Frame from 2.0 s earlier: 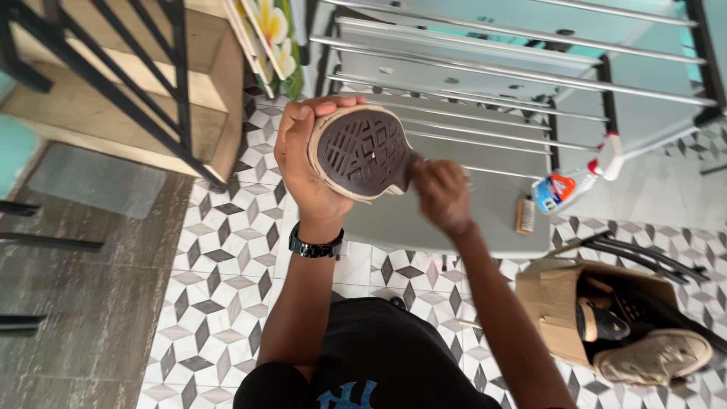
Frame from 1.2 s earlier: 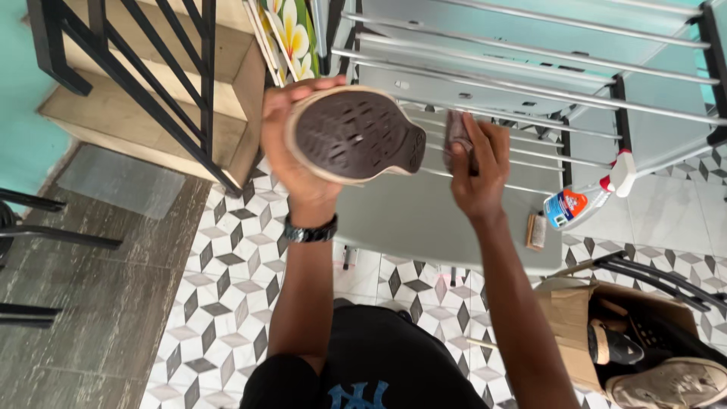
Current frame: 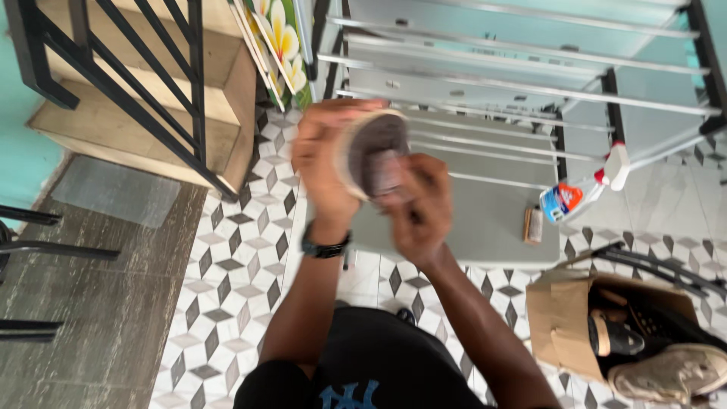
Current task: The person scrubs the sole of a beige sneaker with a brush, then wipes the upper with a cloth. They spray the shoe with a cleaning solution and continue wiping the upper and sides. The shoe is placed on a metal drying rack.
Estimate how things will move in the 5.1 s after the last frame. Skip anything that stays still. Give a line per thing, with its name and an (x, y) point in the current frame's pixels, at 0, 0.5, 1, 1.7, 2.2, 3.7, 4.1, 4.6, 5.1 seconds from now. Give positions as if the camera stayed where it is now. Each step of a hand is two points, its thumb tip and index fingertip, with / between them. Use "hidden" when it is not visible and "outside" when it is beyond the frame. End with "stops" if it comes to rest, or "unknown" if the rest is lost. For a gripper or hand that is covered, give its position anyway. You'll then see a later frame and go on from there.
beige high-top sneaker: (370, 148) (387, 163) (357, 153) (376, 147) (367, 136) (423, 165) (413, 170) (406, 183) (407, 187)
striped cloth: (387, 174) (410, 152) (447, 194) (431, 147) (413, 181) (438, 166) (432, 171) (463, 176) (480, 155)
left hand: (333, 123)/(348, 120) (376, 128)/(382, 130) (267, 118)/(295, 122) (316, 108)/(335, 111) (313, 96)/(329, 96) (422, 191)/(430, 132) (413, 194)/(417, 137) (408, 208)/(396, 159) (408, 211)/(392, 163)
right hand: (390, 195)/(400, 171) (401, 159)/(406, 132) (470, 179)/(474, 163) (429, 152)/(437, 130) (406, 177)/(407, 161) (452, 176)/(449, 155) (441, 190)/(440, 172) (467, 179)/(467, 164) (478, 149)/(484, 139)

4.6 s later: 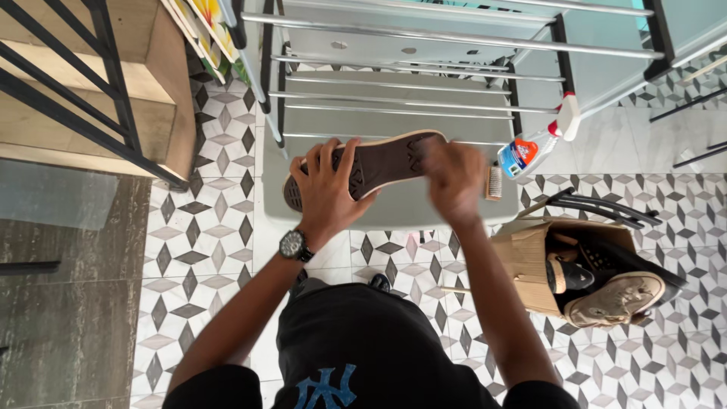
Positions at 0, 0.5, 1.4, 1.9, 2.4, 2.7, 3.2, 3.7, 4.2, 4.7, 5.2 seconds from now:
beige high-top sneaker: (369, 166) (371, 169) (373, 167) (404, 167) (373, 142) (376, 157) (361, 173) stops
striped cloth: (427, 155) (442, 129) (433, 139) (472, 172) (445, 240) (445, 249) (434, 258) (403, 236) (406, 216) (429, 208) (471, 205)
left hand: (374, 192)/(356, 143) (374, 195)/(352, 148) (377, 196)/(351, 149) (396, 201)/(370, 151) (384, 177)/(364, 147) (381, 178)/(377, 166) (313, 152)/(317, 154) (314, 156)/(308, 147) (403, 224)/(396, 213) (426, 203)/(418, 195) (486, 215)/(472, 187)
right hand: (431, 157)/(430, 142) (440, 123)/(445, 111) (429, 135)/(440, 120) (474, 165)/(483, 150) (463, 216)/(458, 211) (461, 226)/(455, 221) (453, 234)/(441, 233) (413, 217)/(402, 215) (421, 197)/(417, 200) (443, 209)/(435, 203) (487, 199)/(477, 199)

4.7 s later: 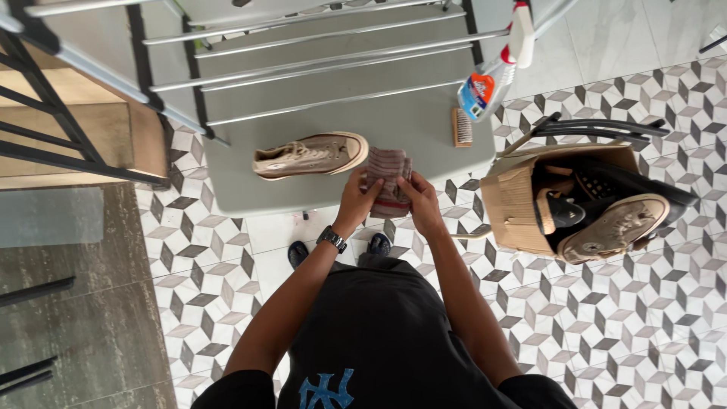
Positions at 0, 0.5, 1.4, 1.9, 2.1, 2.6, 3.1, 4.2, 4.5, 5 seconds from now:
striped cloth: (389, 182) (426, 175) (432, 178) (444, 168) (444, 169) (437, 155) (436, 155) (423, 148) (417, 158) (430, 179)
left hand: (383, 178)/(376, 168) (441, 186)/(426, 153) (421, 156)/(430, 154) (449, 198)/(425, 153) (450, 186)/(425, 151) (386, 148)/(392, 140) (379, 138)/(377, 152) (421, 150)/(409, 141) (431, 154)/(417, 144) (442, 170)/(421, 127)
right hand: (403, 180)/(396, 174) (444, 164)/(436, 165) (459, 161)/(462, 152) (466, 171)/(447, 164) (468, 163)/(449, 166) (489, 142)/(481, 143) (516, 128)/(494, 138) (438, 133)/(430, 130) (429, 148)/(418, 143) (436, 166)/(427, 154)

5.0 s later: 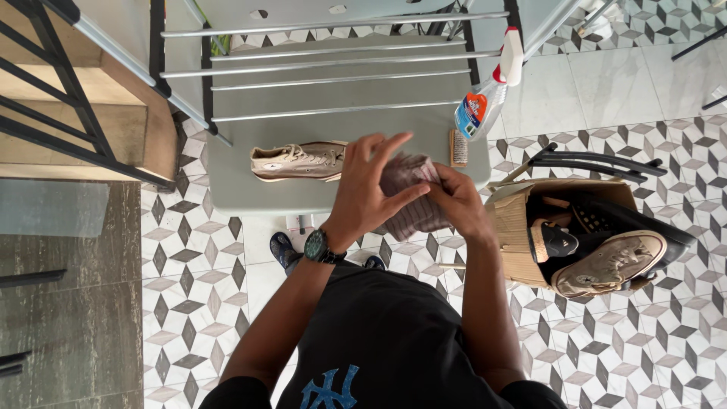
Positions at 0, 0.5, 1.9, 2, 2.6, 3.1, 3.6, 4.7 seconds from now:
striped cloth: (413, 195) (410, 181) (431, 176) (433, 173) (424, 173) (396, 159) (378, 157) (386, 176)
left hand: (421, 184)/(405, 142) (389, 136)/(382, 142) (402, 166)/(402, 168) (395, 158)/(397, 165) (379, 159)/(368, 143) (359, 149)/(389, 154) (369, 162)/(373, 155) (384, 174)/(392, 166)
right hand: (423, 184)/(415, 172) (428, 190)/(429, 181) (471, 156)/(453, 165) (470, 161)/(449, 161) (469, 137)/(456, 134) (373, 206)/(368, 175) (387, 217)/(377, 205) (415, 152)/(415, 144)

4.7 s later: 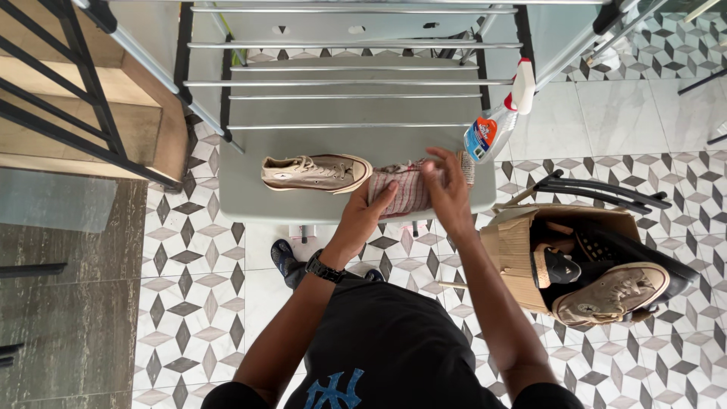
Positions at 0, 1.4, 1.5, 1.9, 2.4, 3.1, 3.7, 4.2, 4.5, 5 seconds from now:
striped cloth: (402, 190) (398, 221) (397, 216) (411, 208) (408, 182) (433, 173) stops
spray bottle of cleaner: (494, 125) (494, 125) (494, 125) (494, 125) (494, 125) (494, 125) (494, 125) (518, 123) (522, 121) (540, 162)
left hand: (393, 186)/(401, 179) (381, 207)/(375, 224) (378, 206)/(375, 219) (378, 235)/(382, 231) (336, 241)/(340, 238) (410, 165)/(412, 163) (512, 133)/(525, 84) (534, 120)/(561, 68) (537, 99)/(568, 62) (554, 169)/(574, 119)
right hand: (425, 166)/(425, 159) (421, 216)/(417, 207) (413, 221)/(406, 209) (416, 207)/(418, 199) (407, 174)/(426, 155) (465, 222)/(463, 219) (485, 223)/(479, 222) (521, 204)/(512, 200) (539, 206)/(530, 202) (531, 185)/(569, 136)

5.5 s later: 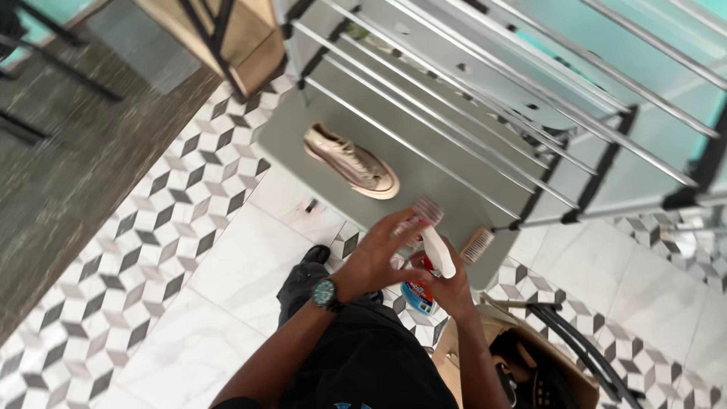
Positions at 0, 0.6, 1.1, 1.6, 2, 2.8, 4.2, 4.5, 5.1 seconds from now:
beige high-top sneaker: (351, 162) (351, 162) (351, 162) (355, 156) (358, 157) (349, 124) (331, 113) (320, 107) (315, 108)
spray bottle of cleaner: (425, 273) (392, 257) (368, 250) (353, 248) (349, 244) (357, 179) (340, 184) (339, 181) (330, 161)
left hand: (426, 276)/(428, 224) (289, 200)/(298, 195) (342, 148)/(344, 141) (327, 125)/(332, 142) (329, 131)/(338, 142) (334, 132)/(344, 137) (344, 92)/(347, 94) (335, 84)/(332, 81) (317, 69)/(330, 80)
right hand: (415, 263)/(427, 232) (391, 222)/(390, 207) (373, 210)/(378, 202) (367, 211)/(370, 206) (364, 208)/(367, 202) (360, 150)/(379, 134) (358, 139)/(350, 135) (347, 122)/(340, 130) (333, 105)/(327, 116)

